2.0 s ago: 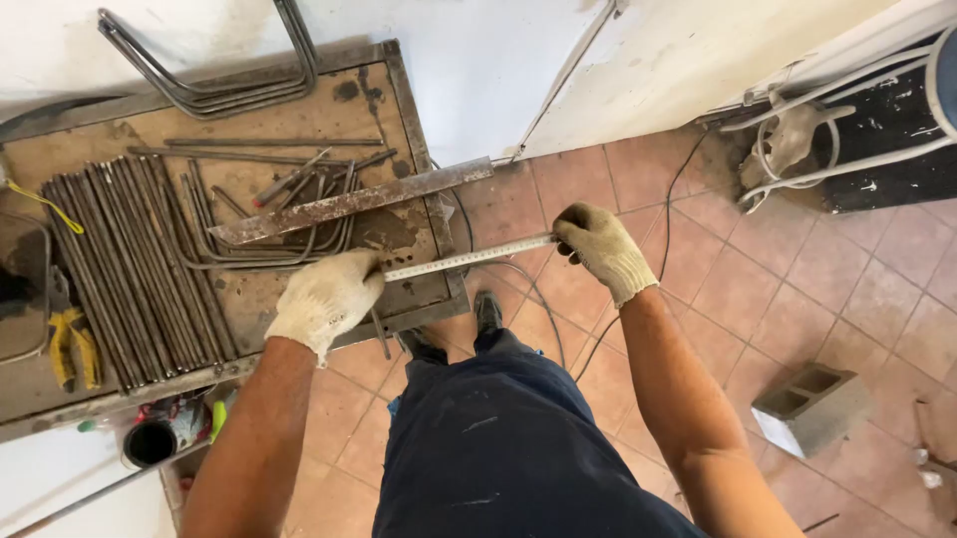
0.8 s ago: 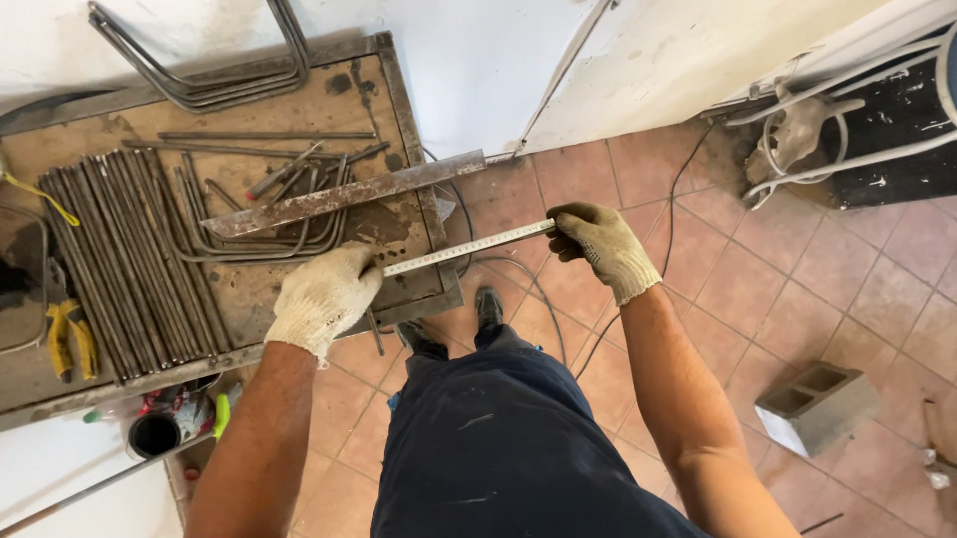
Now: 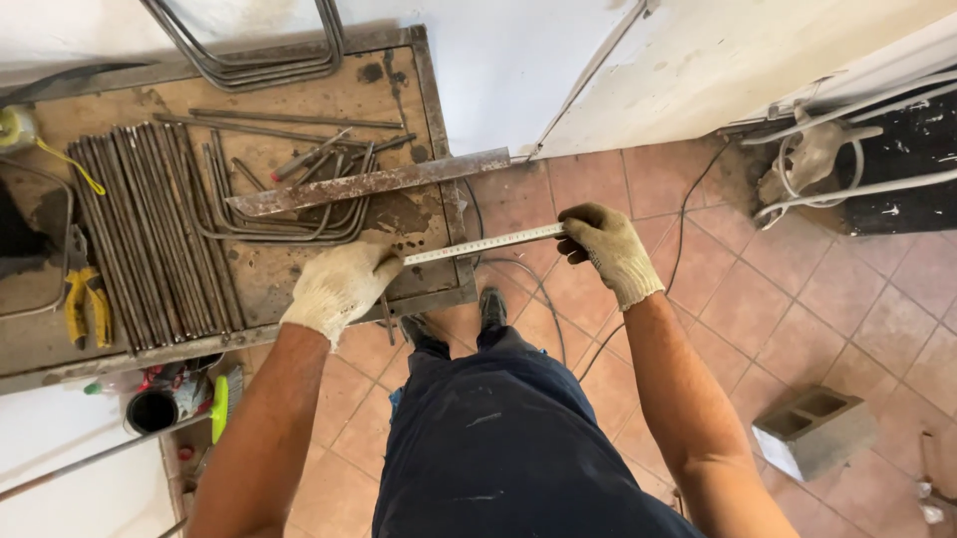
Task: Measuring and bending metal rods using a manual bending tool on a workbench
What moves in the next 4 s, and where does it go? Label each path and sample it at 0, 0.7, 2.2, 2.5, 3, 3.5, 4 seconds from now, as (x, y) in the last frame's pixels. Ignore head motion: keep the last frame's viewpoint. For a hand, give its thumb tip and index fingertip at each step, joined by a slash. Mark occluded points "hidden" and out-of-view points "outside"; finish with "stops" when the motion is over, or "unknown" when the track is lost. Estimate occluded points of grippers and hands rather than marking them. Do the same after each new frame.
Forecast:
left hand: (398, 259)/(394, 269) (388, 262)/(381, 273) (384, 258)/(374, 273) (387, 260)/(376, 274) (386, 259)/(381, 265) (386, 255)/(377, 267) (385, 259)/(375, 276)

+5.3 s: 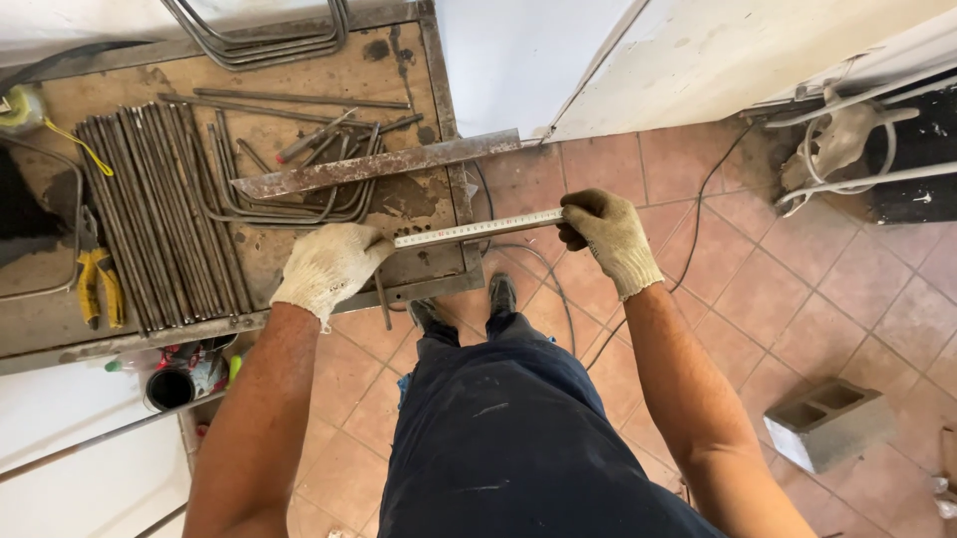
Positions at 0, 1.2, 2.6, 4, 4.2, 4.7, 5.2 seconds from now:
yellow and black tape measure: (456, 232) (456, 231) (456, 233) (442, 233) (441, 235) (440, 230) (405, 220)
left hand: (387, 243)/(380, 259) (388, 242)/(387, 250) (392, 240)/(393, 245) (388, 244)/(382, 244) (387, 244)/(384, 243) (387, 233)/(385, 238) (392, 254)/(390, 254)
right hand: (564, 208)/(563, 201) (566, 209)/(563, 206) (564, 211)/(564, 207) (564, 208)/(565, 208) (563, 208)/(564, 209) (568, 211)/(569, 203) (522, 214)/(518, 192)

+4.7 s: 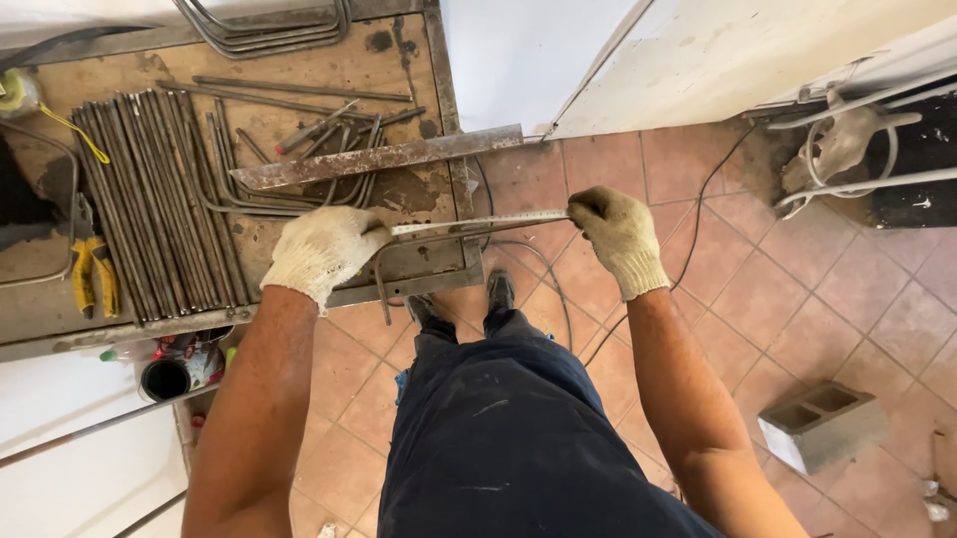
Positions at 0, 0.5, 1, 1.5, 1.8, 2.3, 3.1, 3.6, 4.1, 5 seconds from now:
yellow and black tape measure: (441, 226) (407, 215) (255, 272) (274, 269) stops
bent steel rod: (473, 232) (468, 232) (452, 236) (452, 235) (450, 235) (460, 238) stops
rusty metal bending bar: (378, 157) (378, 157) (378, 157) (378, 157) (378, 157) (378, 157) (506, 234) (514, 212) (503, 250) (536, 270)
left hand: (388, 227)/(386, 233) (393, 249)/(391, 248) (345, 246)/(328, 252) (393, 233)/(388, 252) (397, 233)/(388, 255) (395, 236)/(387, 255) (396, 240)/(386, 254) (400, 239)/(390, 251) stops
right hand: (571, 209)/(572, 201) (525, 211)/(522, 189) (494, 228)/(496, 217) (485, 225)/(492, 217) (483, 226)/(493, 224) (476, 204)/(483, 187) (517, 300)/(526, 256) (512, 291)/(533, 278) (506, 302)/(519, 285) (541, 315)/(545, 274)

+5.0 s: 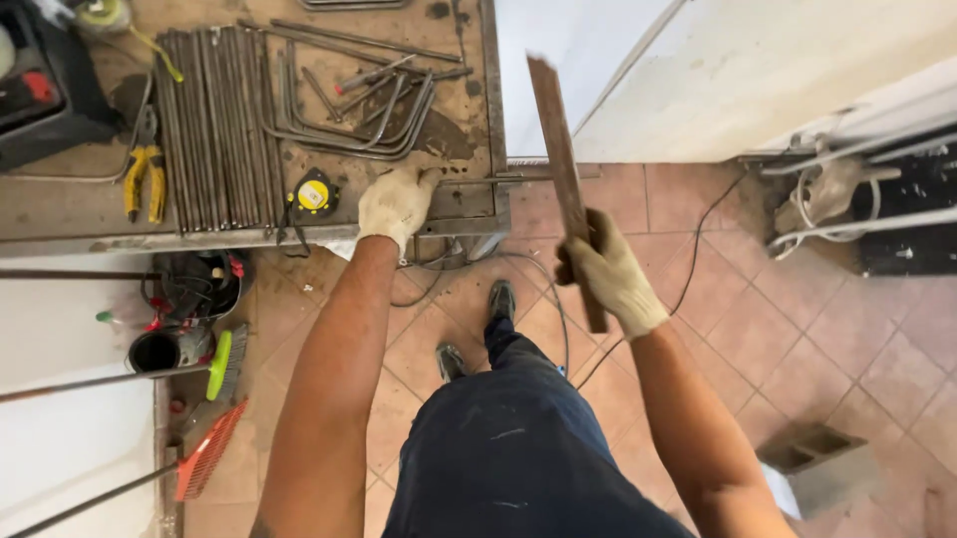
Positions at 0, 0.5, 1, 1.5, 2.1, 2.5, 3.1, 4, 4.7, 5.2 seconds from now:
bent steel rod: (493, 179) (496, 178) (503, 177) (499, 174) (486, 176) (476, 176) (487, 181) (492, 162) (488, 183) (470, 190)
rusty metal bending bar: (568, 191) (701, 258) (686, 199) (644, 177) (628, 179) (622, 207) (549, 304) (530, 304) (558, 354) (583, 399)
left hand: (436, 166)/(425, 180) (438, 170)/(419, 188) (449, 173)/(425, 194) (458, 169)/(433, 187) (451, 175)/(426, 194) (452, 174)/(426, 195) (455, 182)/(428, 193) (456, 173)/(429, 184) (447, 167)/(424, 193) (388, 173)/(393, 173)
right hand: (567, 241)/(572, 210) (723, 270)/(707, 290) (702, 206)/(706, 227) (660, 189)/(672, 204) (644, 174)/(667, 200) (640, 205)/(660, 236) (552, 301)/(538, 337) (541, 349)/(541, 331) (553, 349)/(546, 369) (588, 412)/(581, 422)

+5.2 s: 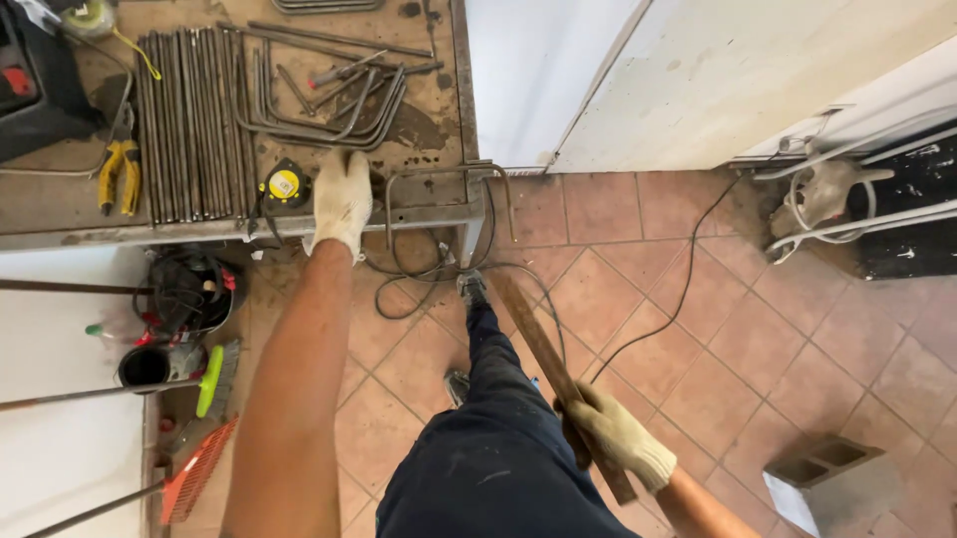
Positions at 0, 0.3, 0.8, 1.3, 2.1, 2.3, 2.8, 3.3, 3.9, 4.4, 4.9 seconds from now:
bent steel rod: (446, 169) (446, 169) (461, 148) (418, 136) outside outside outside outside (345, 8) stops
rusty metal bending bar: (561, 384) (533, 262) (436, 124) (414, 134) (385, 149) (385, 149) (385, 149) (385, 149) (385, 149) (385, 149) (407, 143)
left hand: (355, 155)/(363, 159) (379, 232)/(377, 185) (431, 152)/(399, 178) (344, 101)/(355, 137) outside outside outside outside outside outside (296, 191)/(257, 137)
right hand: (563, 396)/(558, 409) (566, 294)/(555, 286) (460, 133)/(450, 109) (425, 140)/(421, 114) outside outside outside outside outside outside (402, 149)/(401, 110)

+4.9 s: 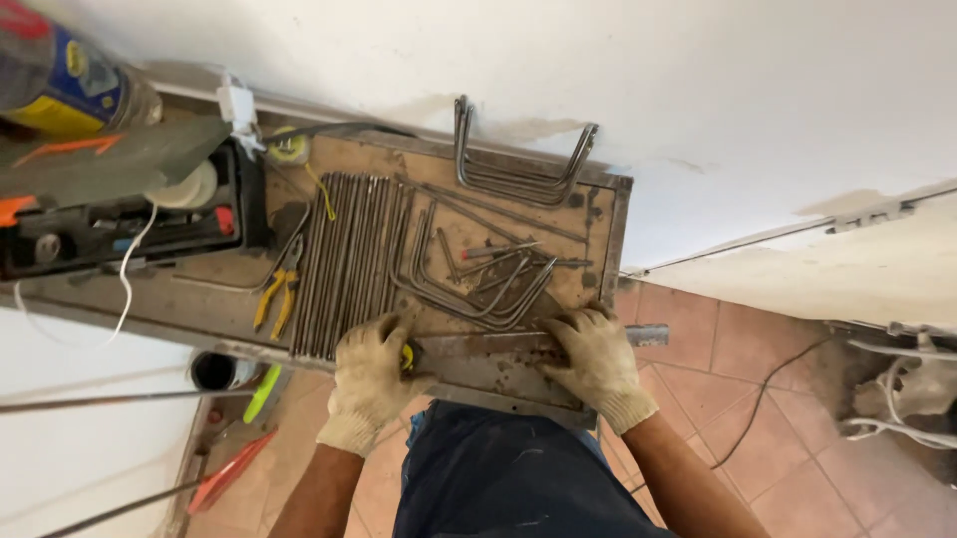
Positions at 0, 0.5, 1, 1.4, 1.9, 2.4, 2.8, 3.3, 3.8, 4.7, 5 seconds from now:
yellow and black tape measure: (407, 356) (345, 296) (306, 275) stops
straight steel rod: (471, 215) (471, 215) (471, 215) (455, 213) (369, 219) (349, 204) stops
left hand: (429, 377)/(409, 323) (360, 311)/(339, 275) (452, 250)/(450, 246) (466, 212)/(463, 221) (391, 238)/(379, 221) (376, 262)/(374, 247) (378, 261)/(375, 252) (372, 265)/(377, 248) (365, 266)/(378, 247) (387, 322)/(383, 296) (395, 325)/(388, 294)

